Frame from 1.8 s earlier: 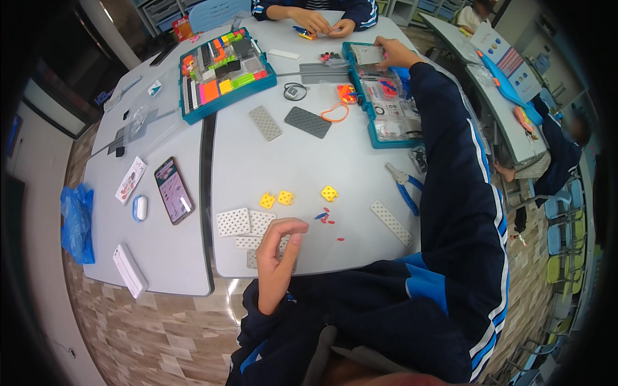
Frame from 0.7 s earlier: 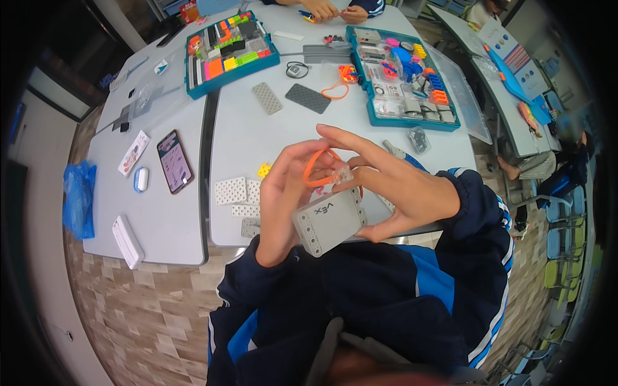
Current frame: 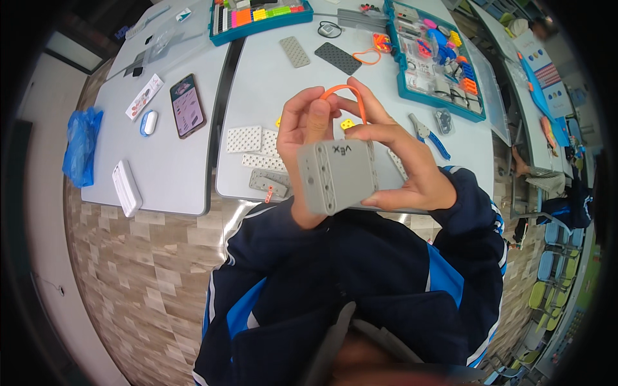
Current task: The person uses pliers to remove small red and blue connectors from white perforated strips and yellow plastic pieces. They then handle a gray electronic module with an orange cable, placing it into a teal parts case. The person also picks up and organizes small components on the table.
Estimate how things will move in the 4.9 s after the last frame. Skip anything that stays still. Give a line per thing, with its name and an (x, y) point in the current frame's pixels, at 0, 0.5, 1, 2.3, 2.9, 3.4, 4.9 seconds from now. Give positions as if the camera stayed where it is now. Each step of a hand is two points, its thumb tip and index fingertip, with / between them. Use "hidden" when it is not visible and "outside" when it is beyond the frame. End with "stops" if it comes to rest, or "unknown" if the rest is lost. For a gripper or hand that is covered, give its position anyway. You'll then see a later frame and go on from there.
gray VEX module with orange cable: (338, 176) (374, 149) (414, 130) (331, 177) (350, 182) (403, 30) (406, 19)
left hand: (312, 102)/(315, 87) (378, 167)/(364, 90) (254, 198)/(364, 101) (332, 136)/(334, 139) (337, 146)/(345, 152) (340, 143)/(340, 109) (315, 153)/(326, 146)
right hand: (362, 202)/(349, 134) (384, 202)/(360, 127) (429, 180)/(393, 108) (361, 187)/(356, 145) (382, 191)/(365, 150) (420, 52)/(418, 24) (410, 20)/(407, 13)

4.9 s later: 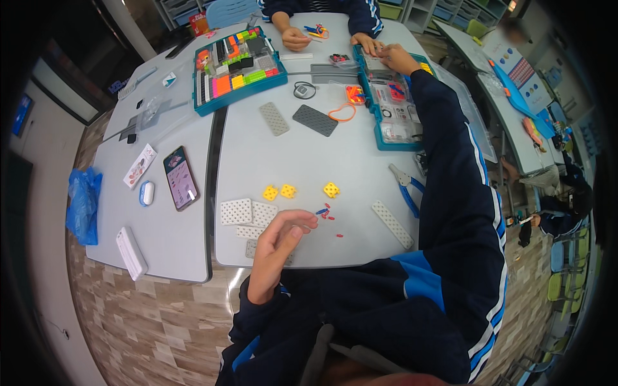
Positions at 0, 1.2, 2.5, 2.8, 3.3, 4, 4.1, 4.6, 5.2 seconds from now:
right hand: (381, 61)/(377, 54) (390, 73)/(381, 56) (379, 60)/(385, 60) (376, 61)/(383, 60) (384, 61)/(391, 59) (384, 63)/(389, 61) (384, 62)/(388, 61) (381, 52)/(382, 52) (397, 63)/(393, 59)

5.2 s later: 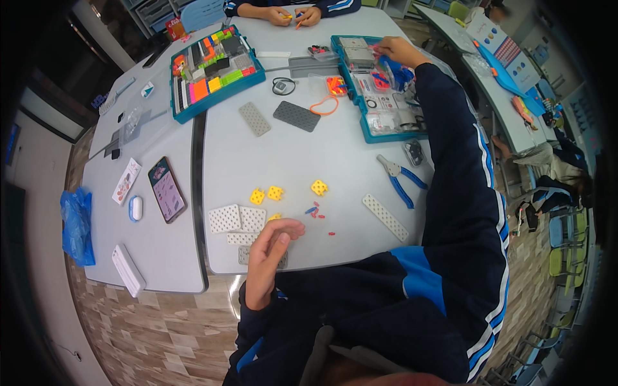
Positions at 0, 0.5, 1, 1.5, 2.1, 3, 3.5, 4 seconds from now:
left hand: (288, 235)/(298, 225) (283, 237)/(292, 226) (276, 238)/(271, 225) (274, 253)/(260, 237) (268, 244)/(262, 234) (279, 232)/(270, 219) stops
right hand: (379, 49)/(374, 46) (383, 33)/(377, 19) (398, 122)/(382, 107) (323, 230)/(332, 205) (319, 201)/(319, 201) (336, 64)/(340, 65) (340, 67)/(344, 68) (327, 215)/(325, 204)

